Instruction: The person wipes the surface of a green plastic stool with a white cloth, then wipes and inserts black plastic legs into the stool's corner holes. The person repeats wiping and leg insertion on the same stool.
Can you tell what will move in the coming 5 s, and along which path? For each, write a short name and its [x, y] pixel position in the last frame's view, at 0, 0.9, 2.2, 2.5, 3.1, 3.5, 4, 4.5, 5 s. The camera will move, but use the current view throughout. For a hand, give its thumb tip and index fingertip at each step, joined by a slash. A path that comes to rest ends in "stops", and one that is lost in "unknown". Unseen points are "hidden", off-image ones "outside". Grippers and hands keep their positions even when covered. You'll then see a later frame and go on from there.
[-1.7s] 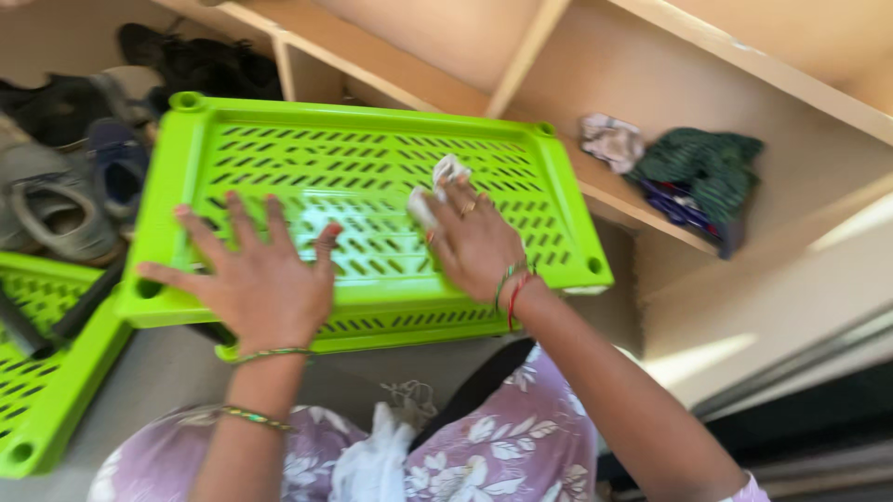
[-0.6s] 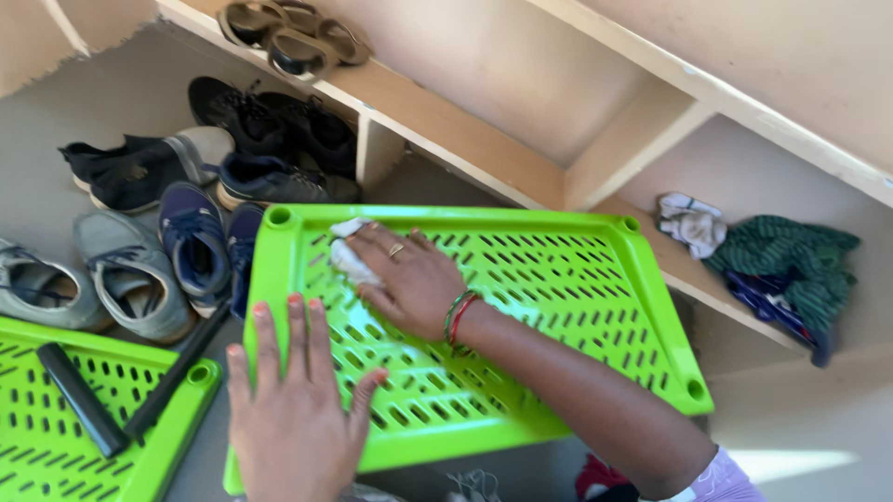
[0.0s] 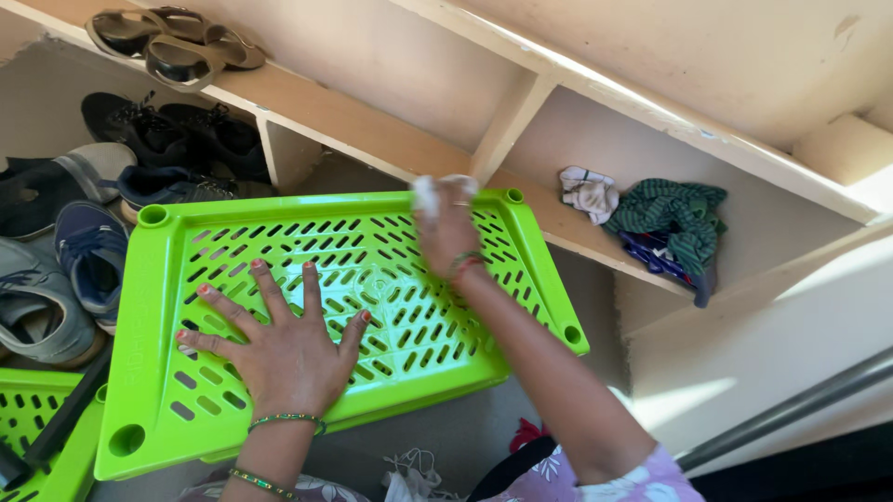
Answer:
white wiping cloth: [438, 195] [503, 252] [433, 218] [328, 287] [361, 335] [509, 345] [358, 359] [219, 357] [178, 274]
left hand: [363, 316]/[306, 262] [365, 312]/[310, 259] [353, 305]/[302, 259] [308, 283]/[281, 265] [315, 284]/[290, 268] [331, 295]/[281, 270] [311, 290]/[278, 260] [307, 392]/[246, 339] [241, 299]/[199, 257]
right hand: [414, 216]/[426, 188] [496, 284]/[503, 252] [390, 246]/[414, 206] [318, 360]/[311, 294] [342, 399]/[349, 350] [484, 373]/[506, 339] [325, 421]/[341, 367] [357, 335]/[359, 293] [377, 344]/[388, 297]

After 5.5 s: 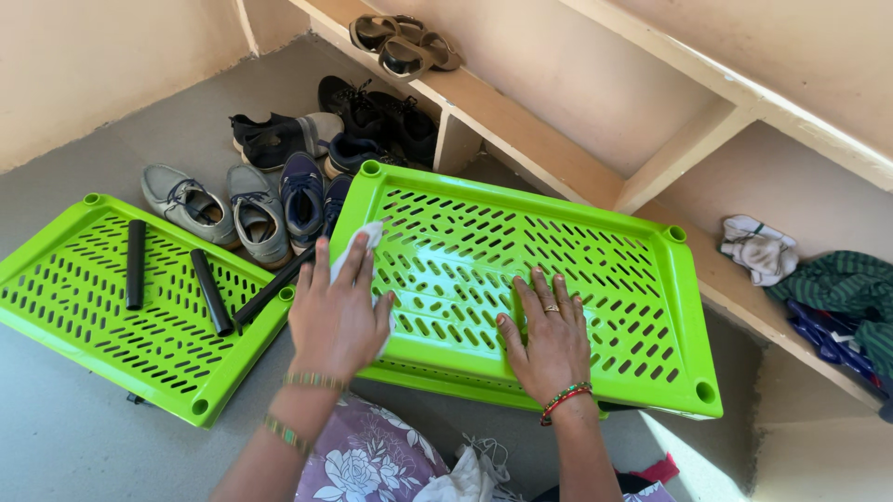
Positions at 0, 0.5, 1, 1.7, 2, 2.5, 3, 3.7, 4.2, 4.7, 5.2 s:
white wiping cloth: [357, 248] [388, 215] [487, 218] [411, 257] [509, 308] [444, 233] [610, 254] [650, 316] [490, 298] [619, 228] [610, 317]
left hand: [392, 292]/[365, 247] [453, 234]/[406, 184] [543, 230]/[516, 183] [484, 267]/[439, 223] [518, 270]/[505, 228] [441, 262]/[423, 229] [460, 284]/[426, 237] [458, 283]/[432, 238] [452, 282]/[438, 239] [451, 283]/[436, 241] [540, 314]/[517, 272]
right hand: [502, 317]/[520, 278] [500, 318]/[518, 279] [504, 323]/[524, 279] [514, 318]/[522, 286] [563, 309]/[563, 287] [426, 275]/[426, 230] [594, 262]/[606, 239] [621, 325]/[644, 294] [471, 335]/[482, 285] [593, 241]/[615, 213] [591, 340]/[604, 306]

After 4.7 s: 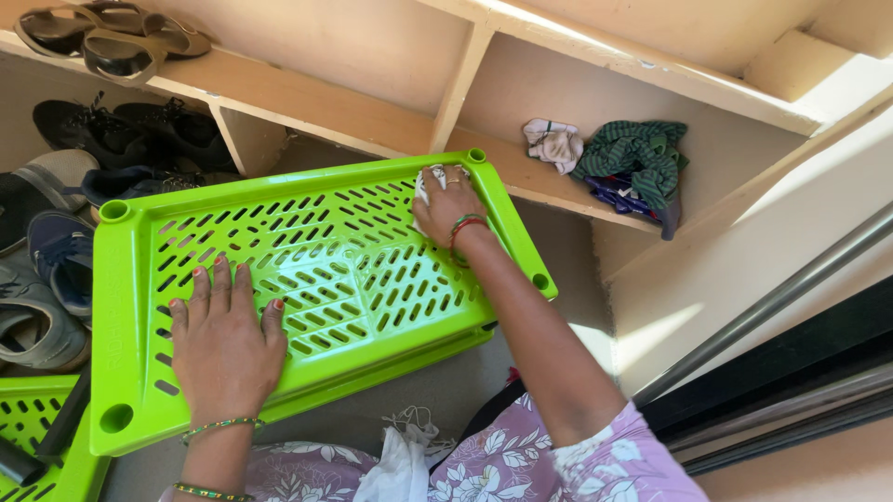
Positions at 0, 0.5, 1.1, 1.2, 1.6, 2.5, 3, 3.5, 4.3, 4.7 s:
white wiping cloth: [435, 181] [441, 274] [479, 176] [472, 164] [505, 232] [347, 176] [285, 193] [383, 182] [147, 244] [83, 279]
left hand: [274, 304]/[239, 266] [382, 296]/[345, 263] [417, 298]/[391, 255] [415, 298]/[391, 255] [416, 294]/[389, 253] [416, 301]/[390, 255] [416, 312]/[387, 266] [178, 359]/[78, 331] [154, 358]/[4, 335] [97, 380]/outside
right hand: [415, 202]/[427, 167] [431, 303]/[433, 265] [466, 196]/[487, 158] [460, 185]/[477, 145] [493, 248]/[510, 207] [338, 190]/[336, 163] [285, 210]/[272, 175] [371, 191]/[381, 165] [154, 284]/[104, 235] [116, 356]/[58, 311]

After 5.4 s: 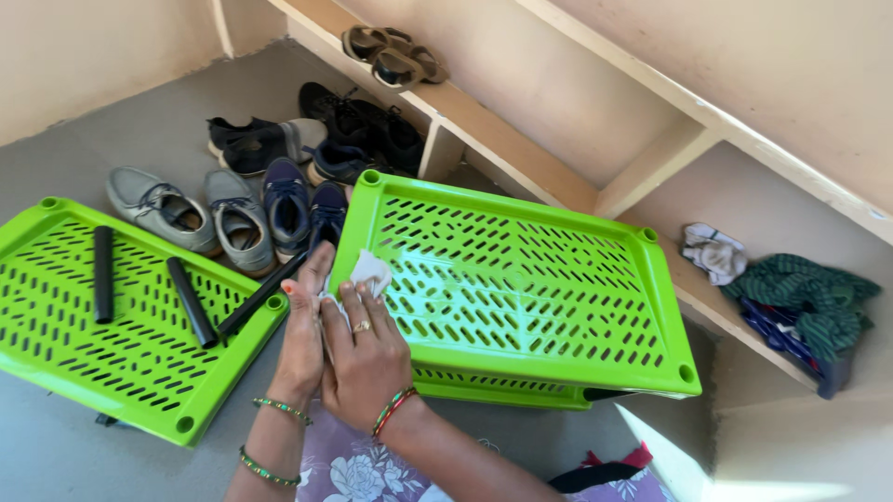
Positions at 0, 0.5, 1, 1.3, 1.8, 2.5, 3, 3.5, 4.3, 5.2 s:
white wiping cloth: [360, 282] [521, 345] [495, 293] [453, 304] [648, 317] [646, 330] [590, 244] [414, 273] [553, 242] [418, 244]
left hand: [283, 285]/[327, 248] [368, 293]/[355, 261] [414, 302]/[402, 270] [398, 306]/[403, 268] [449, 305]/[393, 274] [435, 309]/[397, 274] [447, 306]/[405, 272] [436, 282]/[423, 256] [406, 289]/[382, 255] [433, 308]/[388, 256]
right hand: [329, 356]/[332, 303] [528, 379]/[526, 346] [487, 315]/[495, 279] [443, 337]/[437, 306] [628, 333]/[621, 306] [619, 345]/[618, 320] [570, 253]/[582, 231] [392, 320]/[385, 268] [514, 230]/[554, 219] [405, 269]/[413, 233]

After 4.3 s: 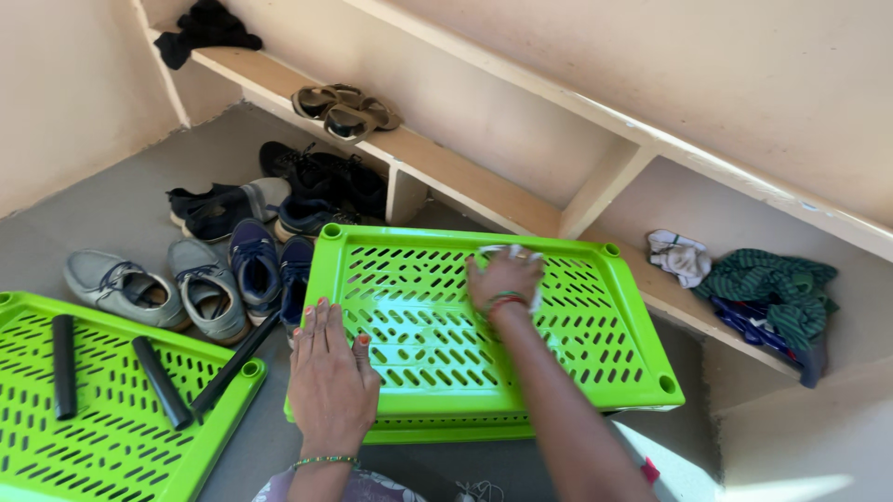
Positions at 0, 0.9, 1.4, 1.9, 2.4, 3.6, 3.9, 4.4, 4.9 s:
white wiping cloth: [508, 268] [372, 290] [372, 295] [384, 326] [444, 315] [442, 339] [456, 333] [432, 340] [429, 337]
left hand: [359, 339]/[333, 308] [383, 355]/[335, 309] [383, 352]/[330, 303] [387, 339]/[347, 305] [379, 348]/[343, 305] outside/[559, 485] [470, 391]/[459, 339] [441, 362]/[435, 314] [452, 357]/[438, 316]
right hand: [469, 262]/[507, 246] [362, 316]/[366, 280] [359, 330]/[357, 289] [383, 361]/[382, 317] [425, 348]/[434, 308] [426, 377]/[425, 335] [413, 383]/[417, 328] [430, 402]/[407, 330] [327, 466]/[313, 451]

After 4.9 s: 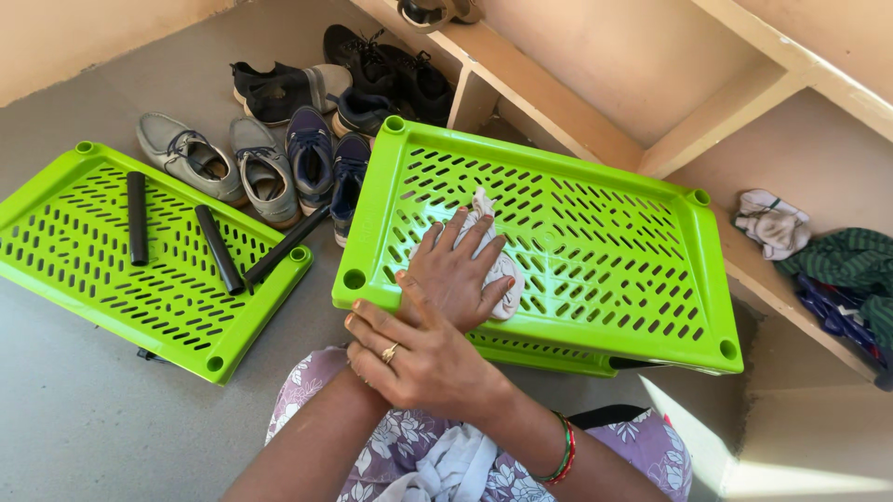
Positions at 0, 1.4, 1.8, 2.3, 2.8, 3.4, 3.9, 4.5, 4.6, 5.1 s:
white wiping cloth: [486, 257] [451, 237] [474, 264] [454, 245] [501, 232] [592, 246] [571, 262] [522, 228] [556, 216] [507, 177]
left hand: [507, 282]/[498, 237] [420, 209]/[444, 199] [389, 194]/[423, 192] [411, 200]/[429, 198] [417, 202]/[430, 196] [460, 223]/[453, 208] [492, 266]/[463, 209] [491, 267]/[466, 212] [492, 269]/[465, 213] [486, 244]/[459, 210]
right hand: [374, 360]/[361, 342] [435, 262]/[452, 207] [486, 296]/[493, 255] [427, 294]/[429, 269] [481, 250]/[484, 234] [570, 251]/[578, 241] [549, 290]/[550, 262] [503, 265]/[506, 228] [541, 241]/[541, 213] [466, 194]/[485, 170]

